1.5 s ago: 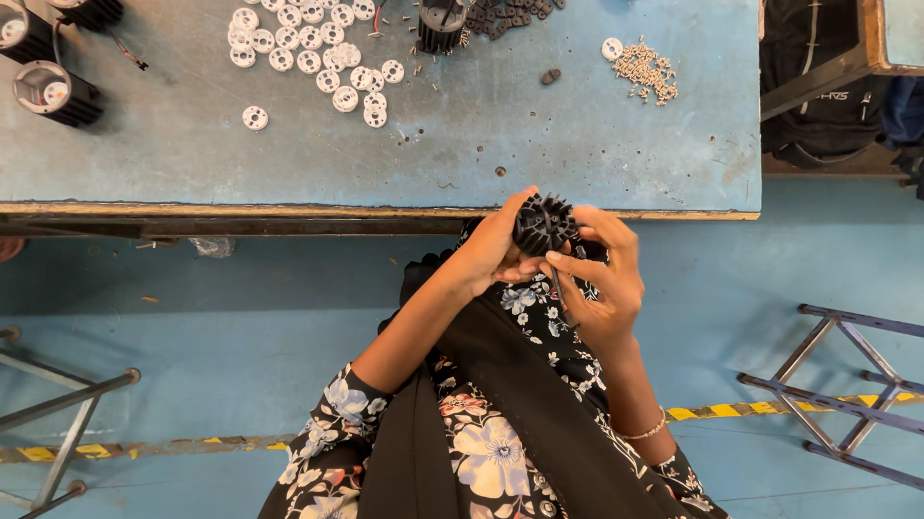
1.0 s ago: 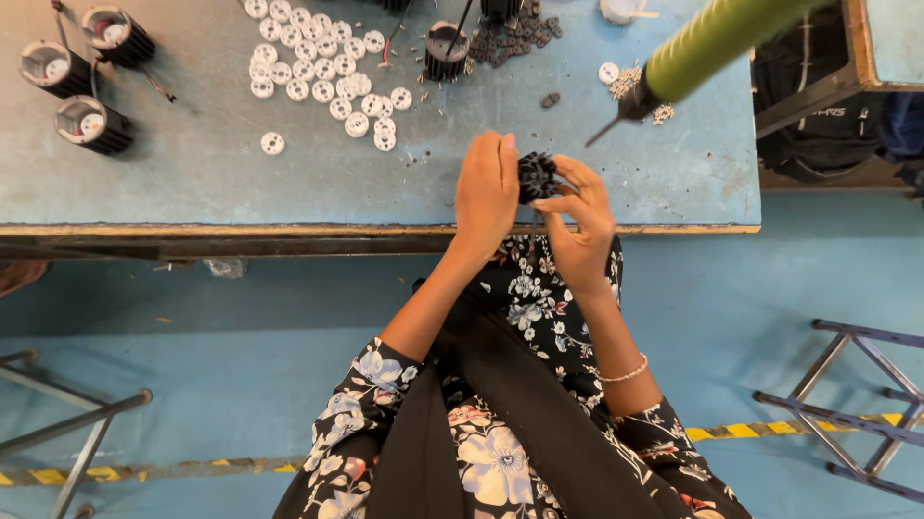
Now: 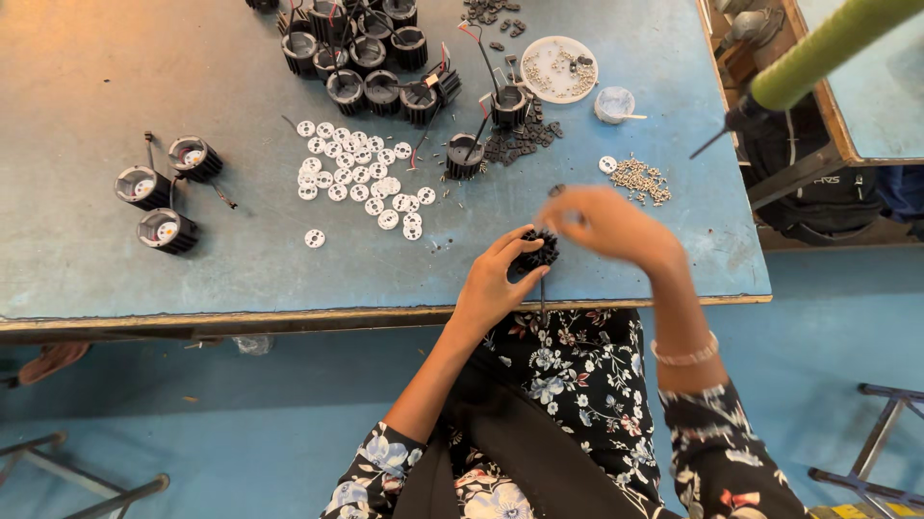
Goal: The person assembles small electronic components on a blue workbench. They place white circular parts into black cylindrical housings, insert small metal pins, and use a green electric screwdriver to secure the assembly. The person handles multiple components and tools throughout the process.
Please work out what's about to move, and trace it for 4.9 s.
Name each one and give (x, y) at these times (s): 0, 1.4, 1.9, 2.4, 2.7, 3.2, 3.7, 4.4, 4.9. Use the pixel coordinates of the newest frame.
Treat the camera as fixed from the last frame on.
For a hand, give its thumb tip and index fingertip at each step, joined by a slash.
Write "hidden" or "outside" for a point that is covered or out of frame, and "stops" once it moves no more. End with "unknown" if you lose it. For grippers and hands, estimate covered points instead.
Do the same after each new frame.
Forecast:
green electric screwdriver: (816, 55) (816, 55) (816, 55) (816, 55) (816, 55) (816, 55) (799, 123) (827, 123) (739, 125)
left hand: (544, 271)/(537, 244) (548, 269)/(539, 242) (539, 249)/(537, 239) stops
right hand: (555, 223)/(539, 216) (553, 249)/(550, 243) (549, 247)/(549, 245) (616, 177)/(618, 173) (610, 176)/(611, 173) (607, 173)/(613, 167) (658, 228)/(651, 222) (703, 226)/(706, 220) (633, 220)/(643, 221)

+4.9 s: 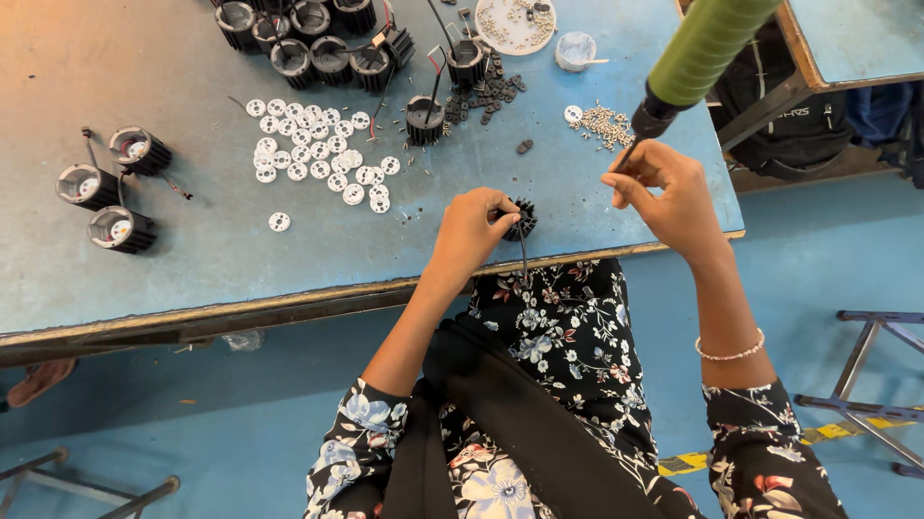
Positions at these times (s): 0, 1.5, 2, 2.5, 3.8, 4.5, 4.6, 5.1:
green electric screwdriver: (699, 58) (655, 73) (655, 73) (655, 73) (688, 65) (725, 95) (714, 99) (663, 132)
right hand: (605, 179)/(616, 179) (612, 235)/(611, 230) (605, 229)/(607, 220) (612, 220)/(614, 215) (598, 155)/(605, 152) (613, 181)/(623, 170) (612, 188)/(618, 164) (691, 17)/(639, 40)

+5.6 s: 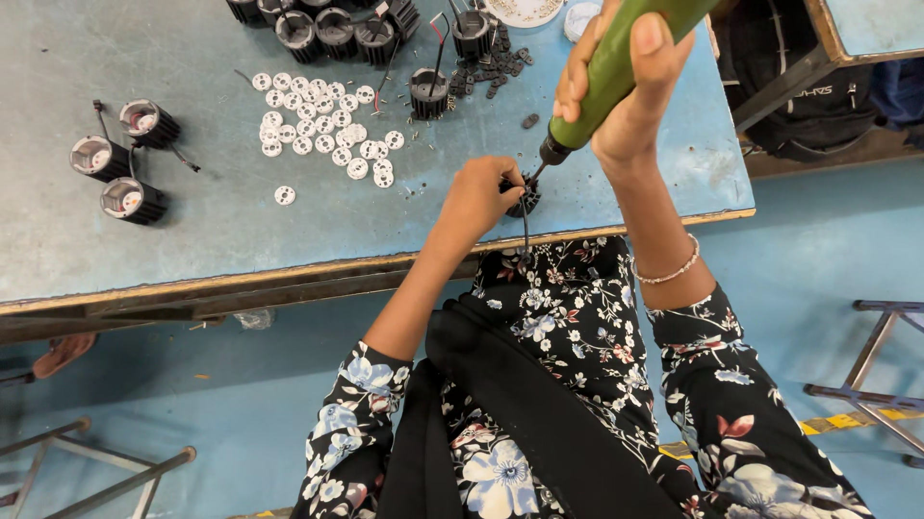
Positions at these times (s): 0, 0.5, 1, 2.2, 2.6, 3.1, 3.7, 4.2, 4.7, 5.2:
green electric screwdriver: (614, 69) (618, 65) (631, 56) (630, 57) (636, 47) (774, 25) (795, 9) (724, 51) (709, 64) (722, 57)
left hand: (520, 193)/(515, 184) (522, 191)/(516, 183) (523, 190)/(517, 181) (522, 189)/(516, 180) (522, 185)/(515, 177) (552, 138)/(545, 132) (592, 104)/(589, 101) (566, 164)/(554, 146) (555, 171)/(538, 149) (542, 179)/(522, 162)
right hand: (654, 30)/(606, 50) (636, 37)/(589, 58) (612, 53)/(579, 53) (594, 45)/(565, 55) (607, 29)/(568, 37) outside/(727, 19) (853, 3)/(763, 32) (866, 13)/(726, 48) (823, 27)/(684, 61) (735, 28)/(629, 76)

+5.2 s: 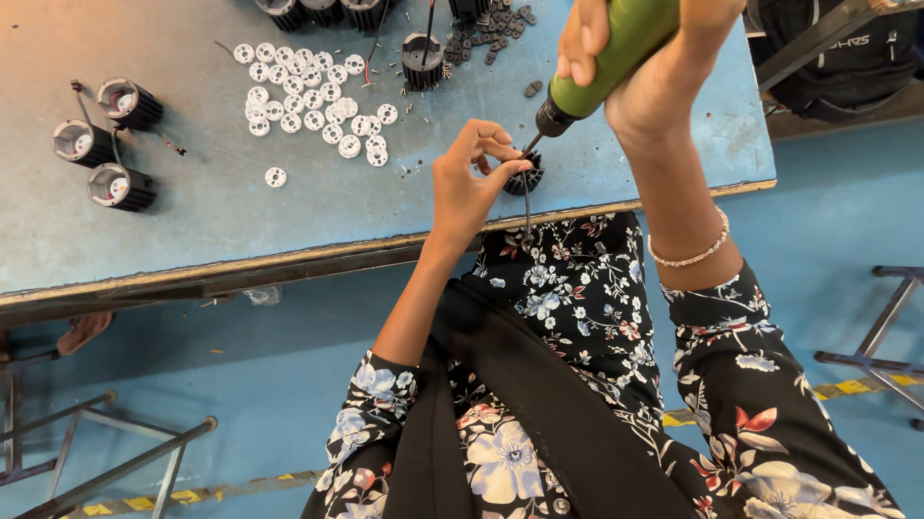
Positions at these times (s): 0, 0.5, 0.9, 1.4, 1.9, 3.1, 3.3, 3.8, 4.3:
black finned cylindrical housing with wire: (521, 172) (516, 171) (516, 170) (511, 173) (512, 169) (503, 174) (502, 174) (502, 178) (497, 181)
green electric screwdriver: (614, 50) (586, 60) (580, 61) (565, 63) (557, 75) (593, 71) (595, 65) (608, 48) (584, 58)
left hand: (526, 159)/(504, 141) (490, 175)/(511, 145) (490, 185)/(512, 145) (527, 195)/(502, 127) stops
right hand: outside/(606, 46) (627, 4)/(581, 42) (608, 18)/(568, 46) (562, 38)/(538, 62) (573, 23)/(549, 53) (653, 19)/(585, 58) (634, 30)/(578, 53) (689, 3)/(596, 46) (639, 17)/(569, 48)

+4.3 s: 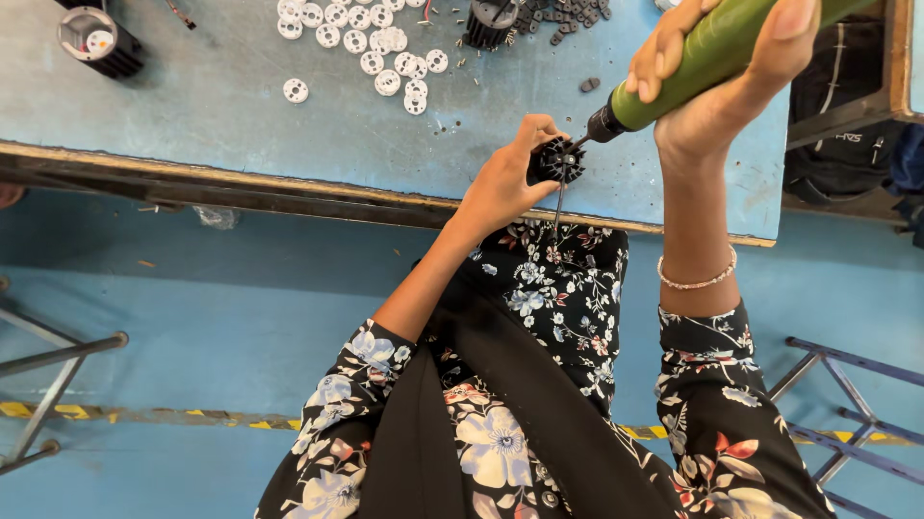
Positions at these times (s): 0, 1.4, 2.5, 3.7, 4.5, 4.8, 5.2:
black finned cylindrical housing with wire: (556, 163) (358, 114) (194, 61) stops
green electric screwdriver: (696, 61) (847, 28) stops
black finned cylindrical housing with wire: (491, 22) (491, 22) (514, 44) (570, 154) (598, 227) (585, 217) (582, 206)
left hand: (562, 185)/(550, 130) (362, 93)/(371, 80) (529, 60)/(495, 19) (562, 202)/(570, 145) (595, 279)/(601, 213) (610, 269)/(587, 196) (590, 251)/(586, 187)

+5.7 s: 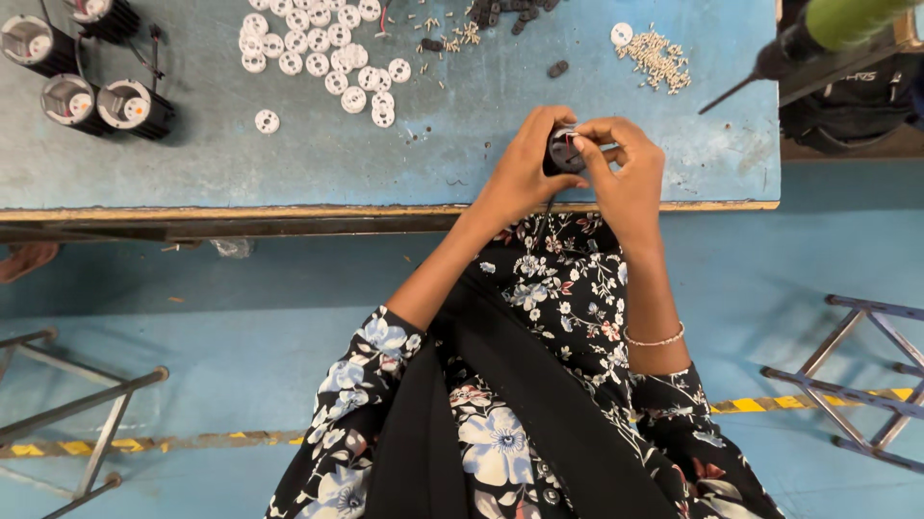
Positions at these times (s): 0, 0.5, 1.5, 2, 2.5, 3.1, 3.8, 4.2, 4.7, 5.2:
black finned cylindrical housing with wire: (564, 151) (553, 160) (562, 157) (567, 162) (572, 162) (571, 167) (567, 176) (566, 176) (570, 177) (577, 178)
white round plastic disc: (621, 33) (621, 33) (621, 33) (621, 33) (621, 33) (631, 61) (582, 132) (581, 135) stops
left hand: (588, 184)/(571, 120) (563, 161)/(559, 154) (562, 153)/(564, 127) (559, 156)/(564, 146) (567, 154)/(567, 142) (565, 160)/(569, 144) (564, 159)/(570, 145) (567, 159)/(570, 147) (568, 161)/(571, 150) (573, 165)/(572, 155)
right hand: (580, 139)/(583, 130) (576, 158)/(585, 141) (585, 148)/(589, 136) (589, 151)/(583, 144) (617, 86)/(618, 72) (618, 86)/(629, 71) (577, 164)/(587, 137) (577, 162)/(585, 138) (585, 168)/(585, 148) (592, 167)/(590, 160)

